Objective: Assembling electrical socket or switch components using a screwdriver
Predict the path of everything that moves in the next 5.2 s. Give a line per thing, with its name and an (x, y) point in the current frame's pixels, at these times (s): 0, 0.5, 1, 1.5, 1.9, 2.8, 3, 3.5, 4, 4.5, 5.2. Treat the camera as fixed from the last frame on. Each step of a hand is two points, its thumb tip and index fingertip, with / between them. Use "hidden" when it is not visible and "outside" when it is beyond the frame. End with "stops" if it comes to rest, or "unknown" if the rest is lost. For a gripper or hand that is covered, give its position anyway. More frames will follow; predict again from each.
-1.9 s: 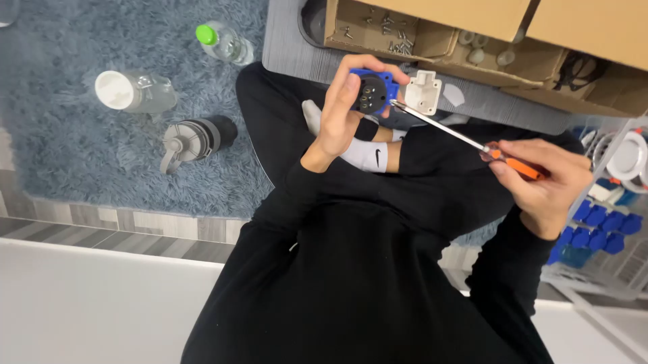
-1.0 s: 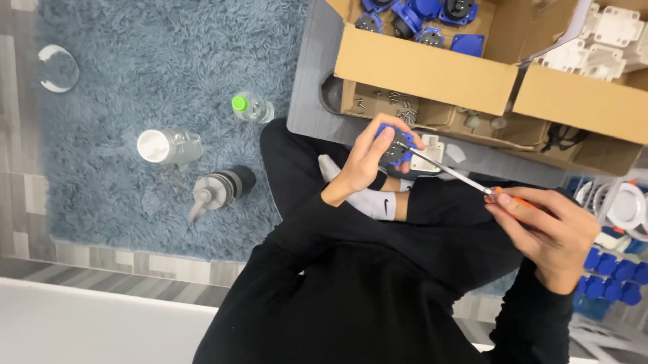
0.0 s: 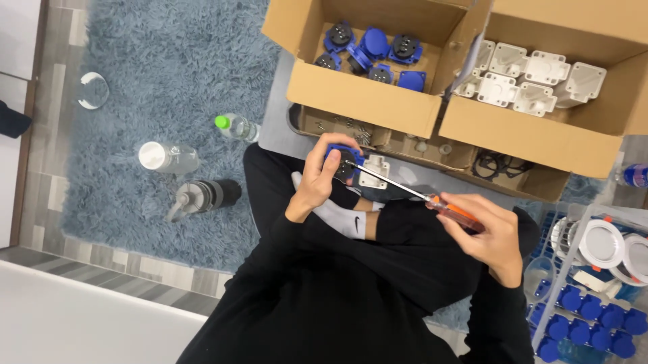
blue and black socket with flip lid: (344, 163) (320, 172) (332, 165) (343, 158) (343, 155) (344, 158) (347, 153) (346, 159) (339, 162) stops
left hand: (336, 148)/(354, 146) (339, 184)/(334, 164) (351, 179)/(347, 156) (364, 170)/(359, 154) (362, 164)/(357, 148) (363, 167)/(359, 156) (364, 164)/(360, 149) (364, 167)/(361, 154) (354, 172)/(354, 160) (356, 169)/(354, 158) (356, 167)/(356, 155)
right hand: (440, 214)/(440, 197) (425, 218)/(431, 203) (431, 214)/(440, 208) (433, 210)/(444, 203) (430, 207)/(443, 202) (431, 212)/(443, 199) (435, 208)/(447, 199) (437, 208)/(449, 203) (428, 210)/(437, 201) (429, 207)/(437, 198) (428, 213)/(435, 202)

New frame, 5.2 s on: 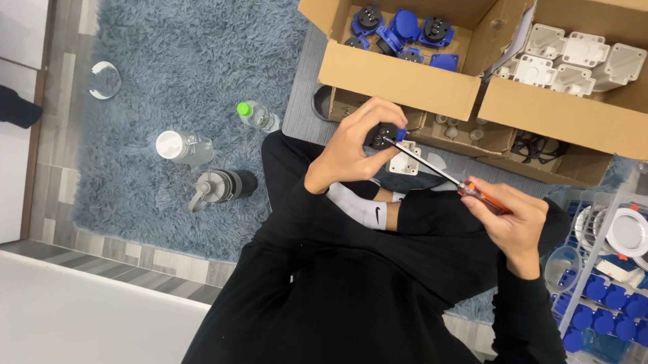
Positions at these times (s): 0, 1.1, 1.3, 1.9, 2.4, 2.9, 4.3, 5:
blue and black socket with flip lid: (385, 135) (382, 134) (380, 135) (378, 143) (380, 140) (377, 138) (387, 190) (391, 194)
orange-handled screwdriver: (451, 179) (439, 177) (440, 176) (439, 188) (439, 186) (436, 184) (401, 218) (401, 218)
left hand: (399, 142)/(402, 129) (396, 140)/(397, 129) (393, 145)/(396, 133) (397, 146)/(400, 134) (394, 148)/(398, 134) (395, 145)/(395, 130) (393, 184)/(404, 182) (393, 178)/(408, 180)
right hand: (465, 194)/(473, 182) (455, 200)/(461, 185) (457, 196)/(469, 184) (448, 206)/(447, 189) (448, 202)/(451, 187) (445, 198)/(449, 182) (405, 204)/(405, 186) (384, 199)/(400, 178)

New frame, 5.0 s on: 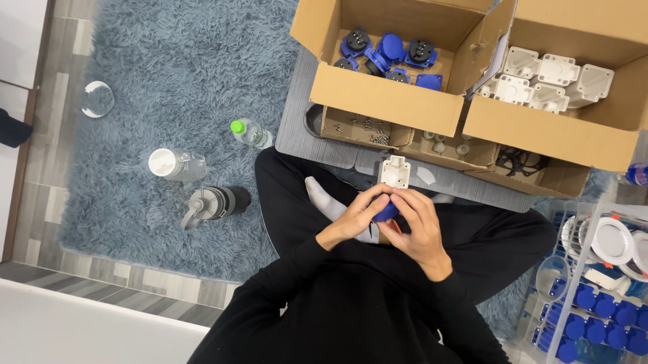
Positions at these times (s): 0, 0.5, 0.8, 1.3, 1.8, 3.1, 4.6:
blue and black socket with flip lid: (385, 209) (385, 213) (387, 216) (390, 218) (392, 217) (389, 218) (395, 201)
left hand: (387, 194)/(401, 195) (384, 193)/(402, 201) (382, 191)/(400, 201) (384, 193)/(399, 208) (385, 195)/(400, 212) (385, 198)/(405, 203) (390, 208)/(393, 186)
right hand: (379, 215)/(394, 194) (373, 223)/(394, 197) (376, 228)/(398, 201) (383, 235)/(403, 202) (399, 238)/(406, 203) (374, 233)/(402, 206) (410, 209)/(410, 190)

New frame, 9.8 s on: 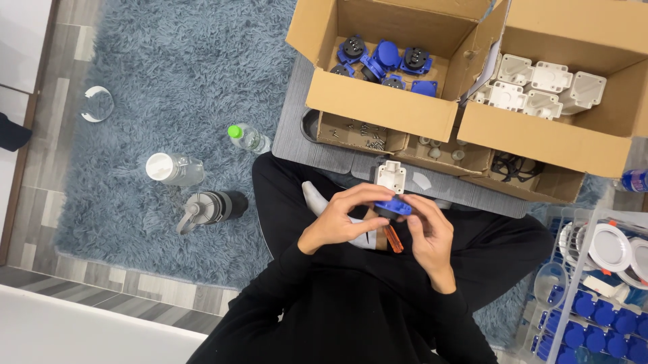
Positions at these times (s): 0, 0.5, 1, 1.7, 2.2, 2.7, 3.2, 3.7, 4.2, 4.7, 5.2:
blue and black socket with flip lid: (392, 207) (387, 213) (385, 224) (379, 225) (384, 206) (386, 205) (385, 208) (371, 153) (403, 79) stops
white plastic socket housing: (391, 176) (391, 176) (391, 176) (391, 176) (391, 176) (391, 176) (391, 176) (391, 176) (390, 176) (386, 189) (384, 190)
left hand: (388, 222)/(393, 196) (385, 229)/(388, 202) (380, 235)/(385, 209) (371, 235)/(377, 211) (379, 225)/(383, 192) (381, 226)/(385, 193) (383, 231)/(389, 208) (379, 172)/(374, 137) (392, 100)/(392, 80) (371, 191)/(370, 161) (386, 210)/(380, 169)
right hand: (413, 214)/(406, 198) (405, 219)/(404, 200) (396, 238)/(402, 219) (387, 241)/(391, 224) (400, 216)/(401, 199) (401, 212)/(400, 198) (398, 216)/(401, 197) (395, 199)/(404, 181) (376, 196)/(392, 183) (379, 209)/(393, 200) (398, 208)/(414, 181)

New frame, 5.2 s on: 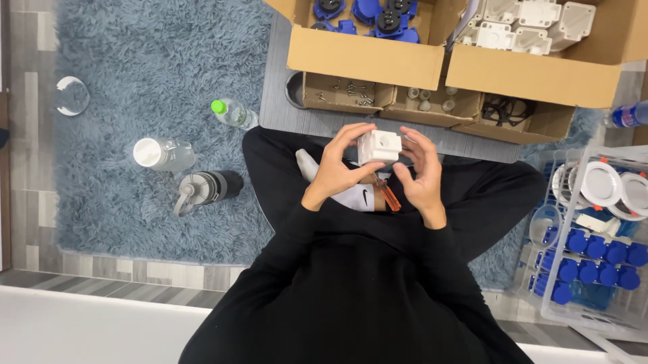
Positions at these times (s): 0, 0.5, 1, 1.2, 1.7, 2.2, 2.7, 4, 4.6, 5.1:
white plastic socket housing: (380, 148) (381, 155) (382, 155) (383, 158) (383, 155) (383, 162) (383, 158) (382, 163) (379, 163) (374, 160)
left hand: (384, 166)/(374, 125) (380, 168)/(376, 126) (383, 178)/(380, 131) (384, 180)/(383, 136) (377, 166)/(376, 130) (381, 180)/(380, 142) (379, 173)/(379, 135) (376, 185)/(379, 151) (374, 180)/(375, 146) (368, 170)/(371, 140)
right hand: (395, 163)/(410, 134) (390, 166)/(397, 139) (402, 163)/(402, 131) (394, 160)/(396, 133) (384, 170)/(397, 143) (401, 170)/(397, 135) (384, 172)/(396, 142) (394, 166)/(394, 140) (389, 172)/(393, 138) (377, 182)/(391, 143)

